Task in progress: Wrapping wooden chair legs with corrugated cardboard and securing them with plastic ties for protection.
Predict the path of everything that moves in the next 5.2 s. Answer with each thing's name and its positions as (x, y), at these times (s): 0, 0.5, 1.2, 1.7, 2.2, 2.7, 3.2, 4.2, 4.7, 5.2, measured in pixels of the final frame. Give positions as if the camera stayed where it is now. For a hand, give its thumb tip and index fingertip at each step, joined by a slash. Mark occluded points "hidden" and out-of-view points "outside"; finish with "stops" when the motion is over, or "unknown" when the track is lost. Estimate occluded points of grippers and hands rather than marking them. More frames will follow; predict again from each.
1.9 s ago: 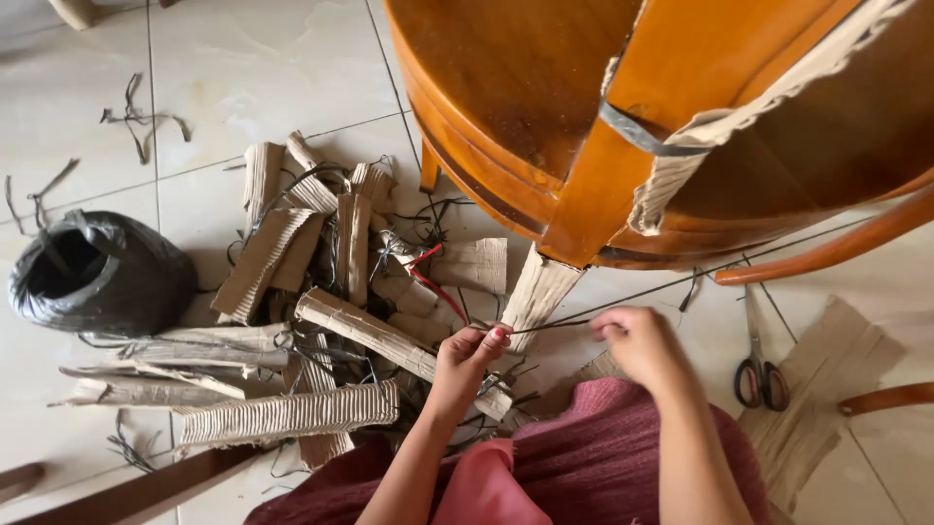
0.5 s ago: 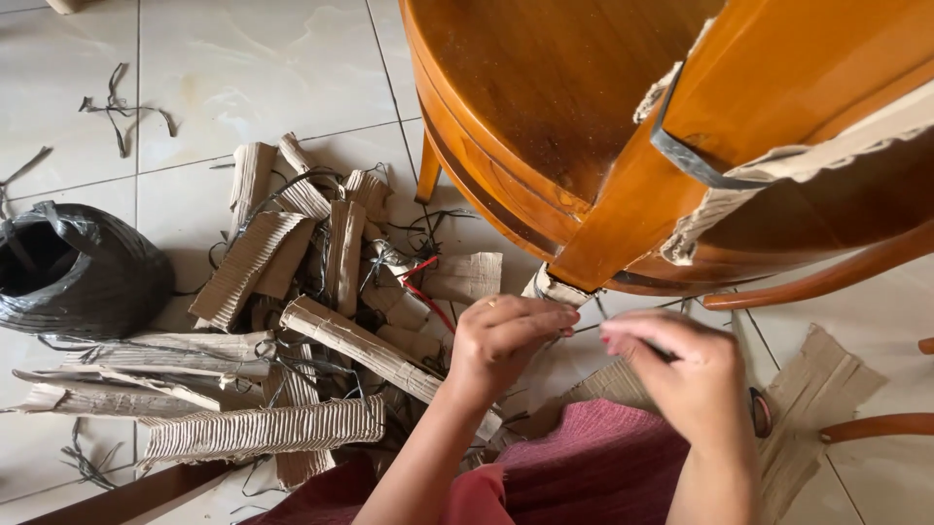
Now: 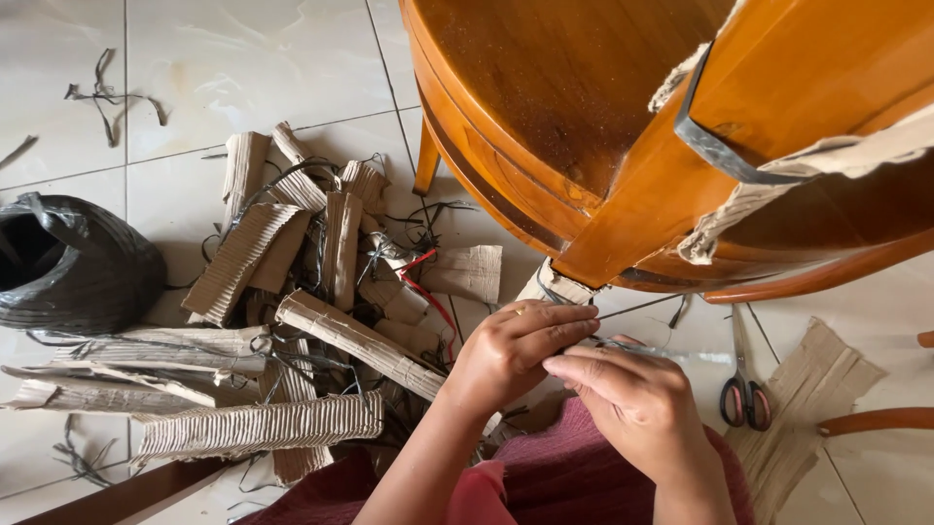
dark gray plastic tie: (595, 338) (573, 312) (571, 301) (578, 308) (570, 302) (580, 303) (571, 301) (563, 295) (557, 298) (555, 303)
left hand: (578, 351)/(590, 326) (564, 335)/(571, 319) (551, 350)/(557, 337) (543, 327)/(538, 319) (524, 289)/(530, 296) (549, 322)/(548, 328) (554, 317)/(563, 319) (563, 321)/(565, 306) (563, 332)/(562, 307) (564, 337)/(556, 313)
right hand: (565, 380)/(556, 364) (592, 330)/(586, 315) (588, 339)/(590, 327) (619, 319)/(595, 317) (598, 361)/(587, 369) (603, 293)/(593, 313) (598, 285)/(594, 298) (600, 369)/(598, 359) (601, 343)/(604, 311) (570, 320)/(570, 313)

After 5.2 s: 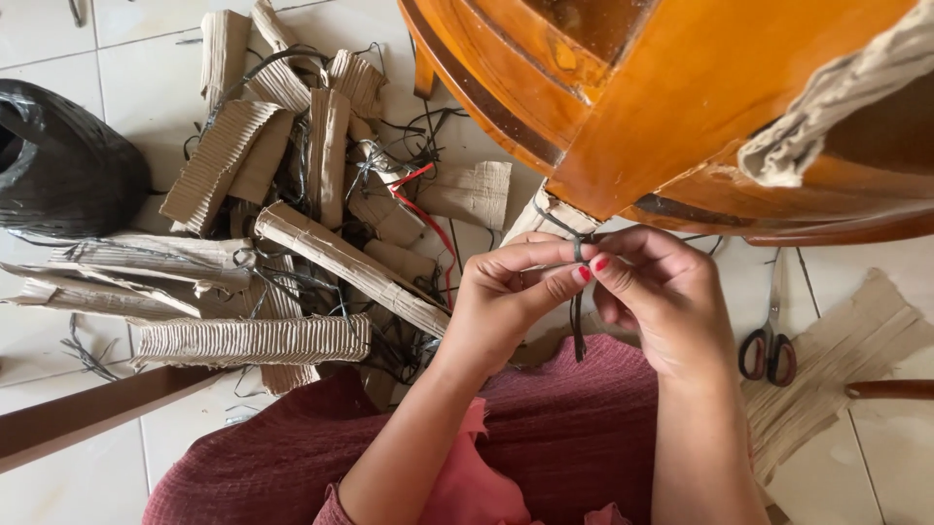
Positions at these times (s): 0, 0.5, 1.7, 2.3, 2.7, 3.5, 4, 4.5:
dark gray plastic tie: (576, 241) (578, 239) (590, 242) (592, 232) stops
dark gray plastic tie: hidden hidden hidden hidden hidden (477, 335) (455, 348) (468, 338)
left hand: (585, 276)/(578, 248) (591, 277)/(587, 245) (589, 268)/(580, 265) (580, 257)/(598, 242) (569, 252)/(580, 250) (519, 422)/(512, 386) (520, 462)/(512, 421) (511, 456)/(509, 432)
right hand: (594, 257)/(594, 250) (585, 267)/(588, 256) (594, 260)/(604, 244) (600, 256)/(615, 247) (593, 260)/(614, 246) (580, 366)/(583, 351) (469, 354)/(463, 343) (480, 343)/(481, 338)

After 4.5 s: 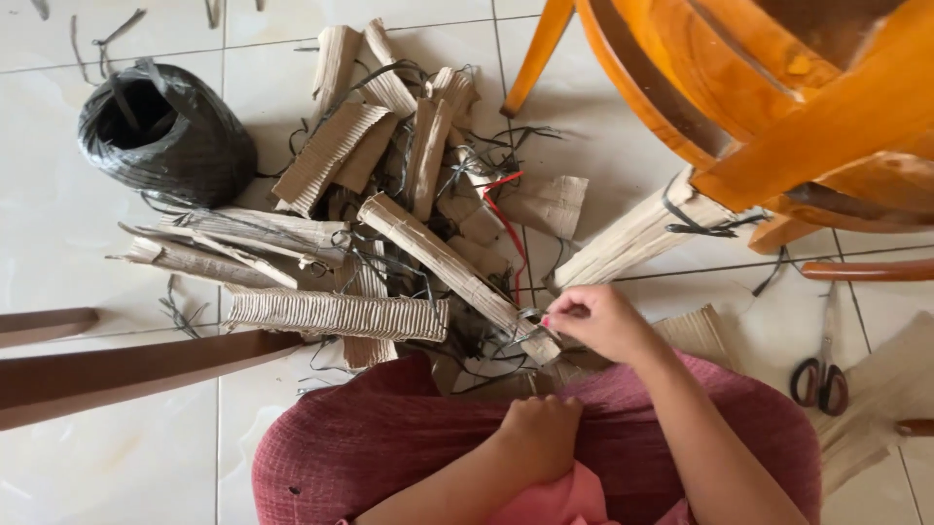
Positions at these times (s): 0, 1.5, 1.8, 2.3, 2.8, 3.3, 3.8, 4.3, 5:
dark gray plastic tie: (537, 319) (633, 247) (661, 266) (654, 280) (649, 267) (640, 270) (631, 271) stops
left hand: (564, 438)/(561, 417) (599, 262)/(597, 256) (648, 287)/(646, 279) (649, 277)/(658, 279) (646, 271)/(648, 283) (641, 275)/(645, 274) (635, 282)/(641, 284) (628, 286)/(633, 286) (623, 275)/(630, 272)
right hand: (551, 323)/(550, 320) (681, 256)/(679, 251) (684, 282)/(673, 281) (677, 292)/(672, 287) (660, 274)/(663, 257) (639, 285)/(640, 280) (631, 265)/(637, 270) (658, 274)/(653, 255) (657, 286)/(660, 290)

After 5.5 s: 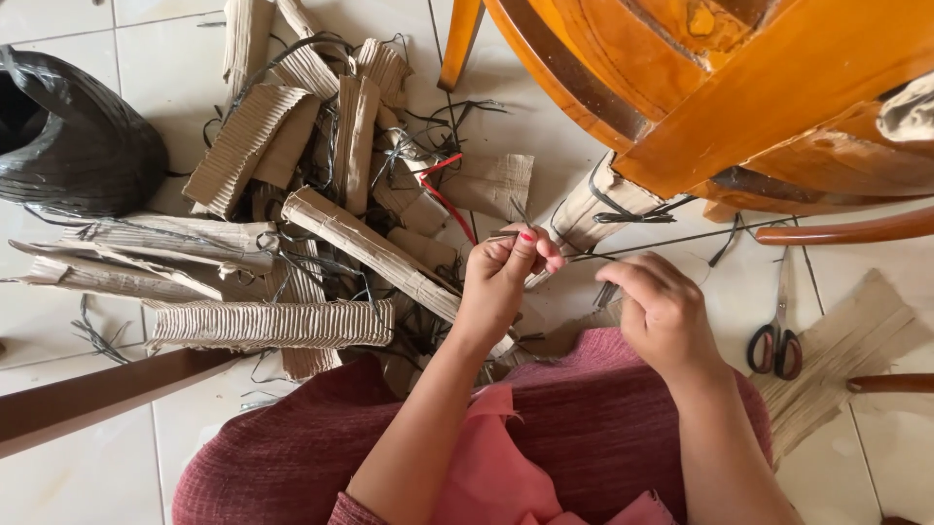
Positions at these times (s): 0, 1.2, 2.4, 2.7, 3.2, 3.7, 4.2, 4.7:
dark gray plastic tie: (575, 254) (590, 246) (585, 251) (592, 247) stops
left hand: (534, 225)/(557, 260) (582, 248)/(580, 250) (591, 250)/(583, 241) (586, 270)/(582, 251) (585, 251)/(583, 248) (586, 249)/(587, 243) (605, 253)/(598, 241) (579, 240)/(579, 249)
right hand: (627, 264)/(597, 275) (602, 263)/(609, 264) (632, 248)/(628, 264) (590, 255)/(591, 256) (609, 243)/(610, 246) (615, 263)/(613, 267) (579, 277)/(578, 279) (579, 262)/(593, 261)

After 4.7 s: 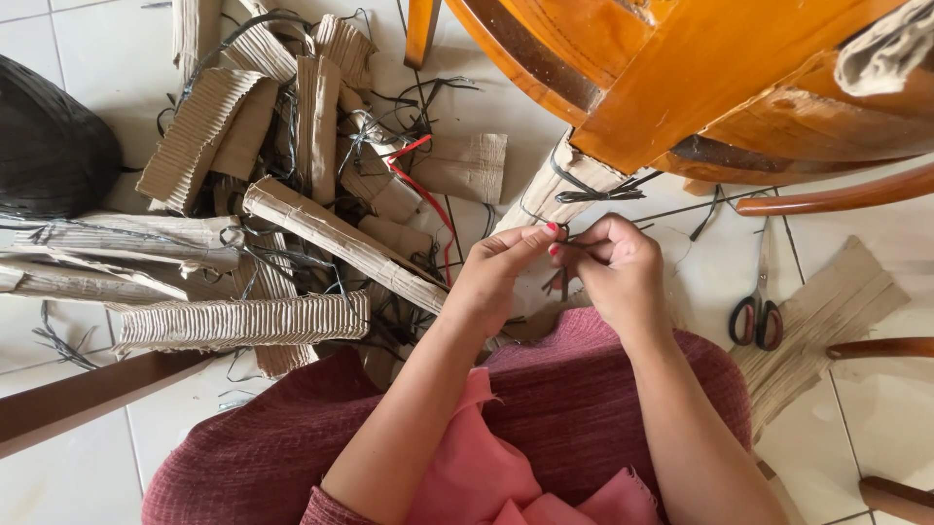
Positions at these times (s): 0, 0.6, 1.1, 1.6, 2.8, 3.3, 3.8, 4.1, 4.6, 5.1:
dark gray plastic tie: hidden hidden hidden hidden hidden (435, 324) (468, 286) (471, 275) (549, 292) (498, 219)
left hand: (547, 227)/(549, 235) (546, 229)/(546, 239) (558, 248)/(551, 244) (555, 253)/(558, 232) (488, 428)/(472, 422) (501, 433)/(470, 401) (521, 403)/(495, 358) (493, 289)/(517, 275) (543, 335)/(538, 317) (475, 231)/(467, 191)
right hand: (549, 250)/(563, 248) (569, 249)/(568, 234) (572, 235)/(576, 226) (573, 236)/(578, 222) (540, 331)/(533, 319) (454, 336)/(455, 334) (524, 316)/(516, 320) (574, 343)/(568, 345) (558, 289)/(554, 308) (592, 205)/(588, 214)

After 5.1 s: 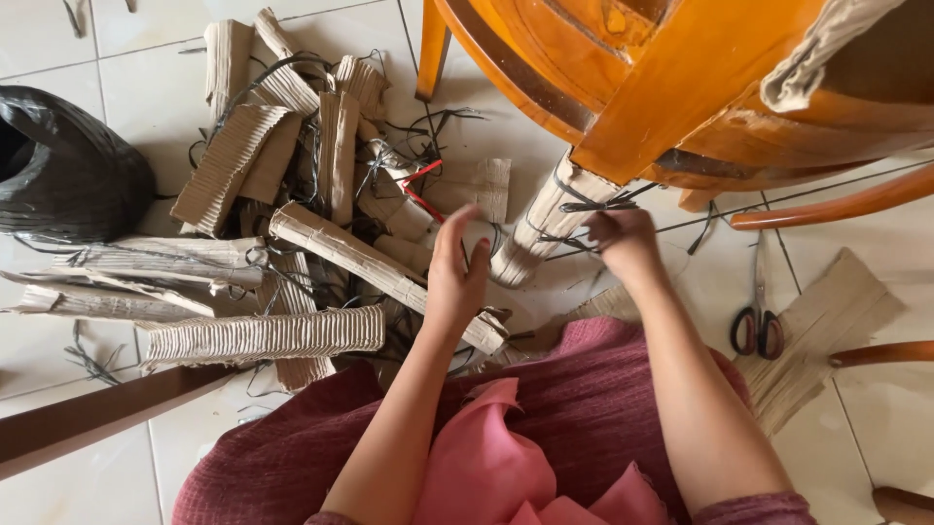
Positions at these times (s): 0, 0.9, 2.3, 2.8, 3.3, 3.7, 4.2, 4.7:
dark gray plastic tie: (504, 233) (527, 268) (534, 270) (532, 269) (531, 258) (525, 253) (539, 267) (551, 277)
left hand: (484, 242)/(477, 205) (515, 279)/(512, 275) (521, 279)/(523, 261) (515, 284)/(518, 280) (479, 245)/(497, 269) (480, 243)/(487, 270) (534, 264)/(529, 274) (547, 272)/(541, 268)
right hand: (592, 219)/(588, 228) (562, 275)/(564, 287) (534, 275)/(539, 265) (551, 287)/(544, 289) (568, 274)/(562, 289) (572, 256)/(562, 273) (554, 286)/(554, 304) (557, 289)/(585, 315)

